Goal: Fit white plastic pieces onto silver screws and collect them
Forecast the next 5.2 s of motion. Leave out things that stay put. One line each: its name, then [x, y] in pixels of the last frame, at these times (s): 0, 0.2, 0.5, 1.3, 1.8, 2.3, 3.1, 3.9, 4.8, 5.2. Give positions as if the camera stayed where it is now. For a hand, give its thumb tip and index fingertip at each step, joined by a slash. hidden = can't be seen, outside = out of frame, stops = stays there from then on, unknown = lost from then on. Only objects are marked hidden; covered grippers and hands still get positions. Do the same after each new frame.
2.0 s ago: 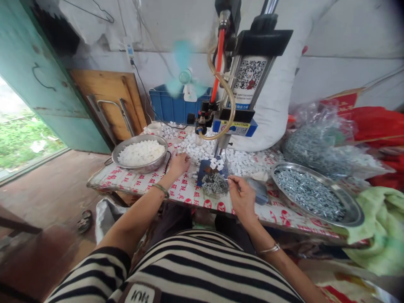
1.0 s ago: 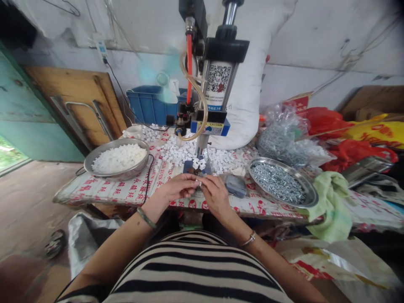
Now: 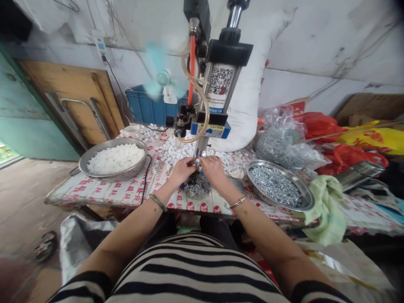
cluster of white plastic pieces on screws: [198, 162] [198, 161] [198, 162] [201, 166] [201, 182] [198, 166] [197, 172] [197, 167] stops
left hand: [197, 167]/[198, 162] [199, 166]/[200, 163] [198, 165]/[199, 162] [199, 165]/[198, 162] [201, 175]/[200, 178] [195, 169]/[194, 166] [192, 175]/[193, 171] [195, 171]/[193, 169] [197, 172]/[193, 171] [187, 176]/[187, 179]
right hand: [201, 163]/[198, 160] [201, 165]/[197, 160] [202, 167]/[197, 161] [224, 198]/[224, 188] [207, 183]/[203, 175] [201, 163]/[201, 159] [201, 175]/[201, 163] [203, 165]/[201, 164] [199, 161]/[199, 161] [255, 176]/[255, 176]

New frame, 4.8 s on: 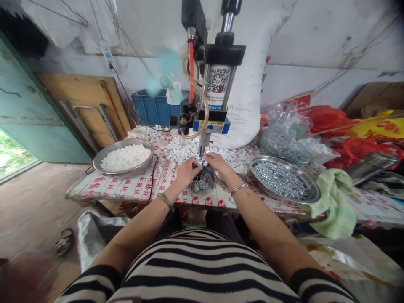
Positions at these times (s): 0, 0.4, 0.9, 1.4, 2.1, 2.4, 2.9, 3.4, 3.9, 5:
silver screw: hidden hidden hidden [204, 168] [204, 174] [203, 173] [196, 170] [195, 172] [204, 170] hidden
left hand: [201, 167]/[197, 168] [192, 172]/[191, 175] [193, 172]/[193, 175] [201, 171]/[200, 175] [185, 166]/[183, 167] [175, 167]/[176, 165] [194, 170]/[195, 170] [197, 175]/[197, 172] [201, 171]/[199, 170] [201, 162]/[202, 158]
right hand: [203, 157]/[202, 158] [259, 171]/[259, 172] [266, 171]/[265, 173] [208, 166]/[207, 165] [206, 176]/[205, 175] [205, 175]/[204, 174] [199, 171]/[199, 172] [200, 175]/[195, 170] [207, 173]/[203, 170] [209, 162]/[203, 158]

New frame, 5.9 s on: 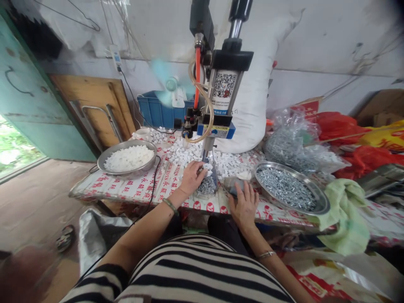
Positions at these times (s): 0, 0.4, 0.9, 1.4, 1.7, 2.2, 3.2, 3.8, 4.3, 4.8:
cluster of white plastic pieces on screws: [208, 169] [138, 198] hidden hidden hidden hidden hidden hidden hidden hidden
left hand: [207, 169]/[206, 165] [136, 191]/[147, 190] [121, 229]/[120, 230] [145, 227]/[144, 226] [178, 184]/[180, 183] [183, 167]/[185, 160] [162, 172]/[164, 171] [204, 166]/[208, 164] [196, 177]/[195, 179] [199, 173]/[199, 176]
right hand: [230, 194]/[236, 184] [228, 195]/[234, 183] [227, 195]/[230, 184] [228, 195]/[231, 185] [229, 195]/[231, 188] [230, 196]/[231, 188] [229, 195]/[231, 188] [231, 196]/[231, 189] [272, 183]/[275, 186] unknown

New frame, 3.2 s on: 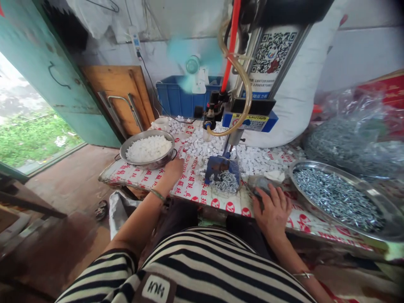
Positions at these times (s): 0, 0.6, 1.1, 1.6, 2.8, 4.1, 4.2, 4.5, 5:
silver screw: hidden hidden hidden hidden [231, 176] [223, 175] [222, 172] [228, 180] hidden
left hand: [179, 165]/[181, 164] [227, 163]/[231, 161] [217, 174]/[215, 176] [220, 171]/[220, 173] [231, 180]/[231, 185] [224, 180]/[220, 160] [224, 178]/[218, 160] [227, 185]/[226, 174] [224, 163]/[223, 157]
right hand: [254, 197]/[257, 190] [257, 199]/[257, 191] [315, 190]/[319, 194] unknown

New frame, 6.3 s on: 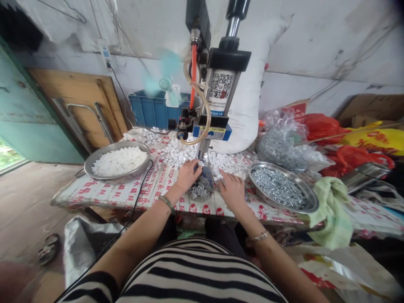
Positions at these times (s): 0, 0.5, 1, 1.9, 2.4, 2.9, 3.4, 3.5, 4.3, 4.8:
small white plastic and screw assembly: [200, 164] [200, 165] [200, 167] [200, 172] [201, 167] stops
left hand: [200, 167]/[201, 163] [200, 167]/[201, 163] [200, 167]/[201, 163] [199, 177]/[201, 173] [197, 170]/[199, 164] [192, 175]/[193, 178] [204, 180]/[204, 182] [203, 180]/[203, 182] [177, 167]/[178, 167] [198, 179]/[197, 175]
right hand: [219, 181]/[219, 172] [227, 200]/[227, 190] [226, 197]/[228, 188] [226, 183]/[223, 177] [275, 187]/[276, 191] unknown

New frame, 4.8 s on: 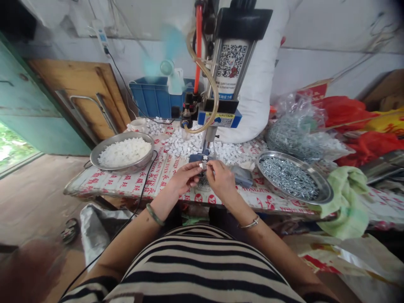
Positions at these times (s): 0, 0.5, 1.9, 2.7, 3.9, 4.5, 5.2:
left hand: [204, 170]/[203, 166] [206, 171]/[205, 169] [205, 156]/[207, 152] [207, 157]/[207, 155] [193, 169]/[193, 174] stops
right hand: [209, 167]/[205, 166] [209, 172]/[203, 163] [208, 157]/[204, 152] [231, 190]/[234, 181] [269, 170]/[271, 171] [285, 170]/[283, 171] [217, 168]/[214, 167]

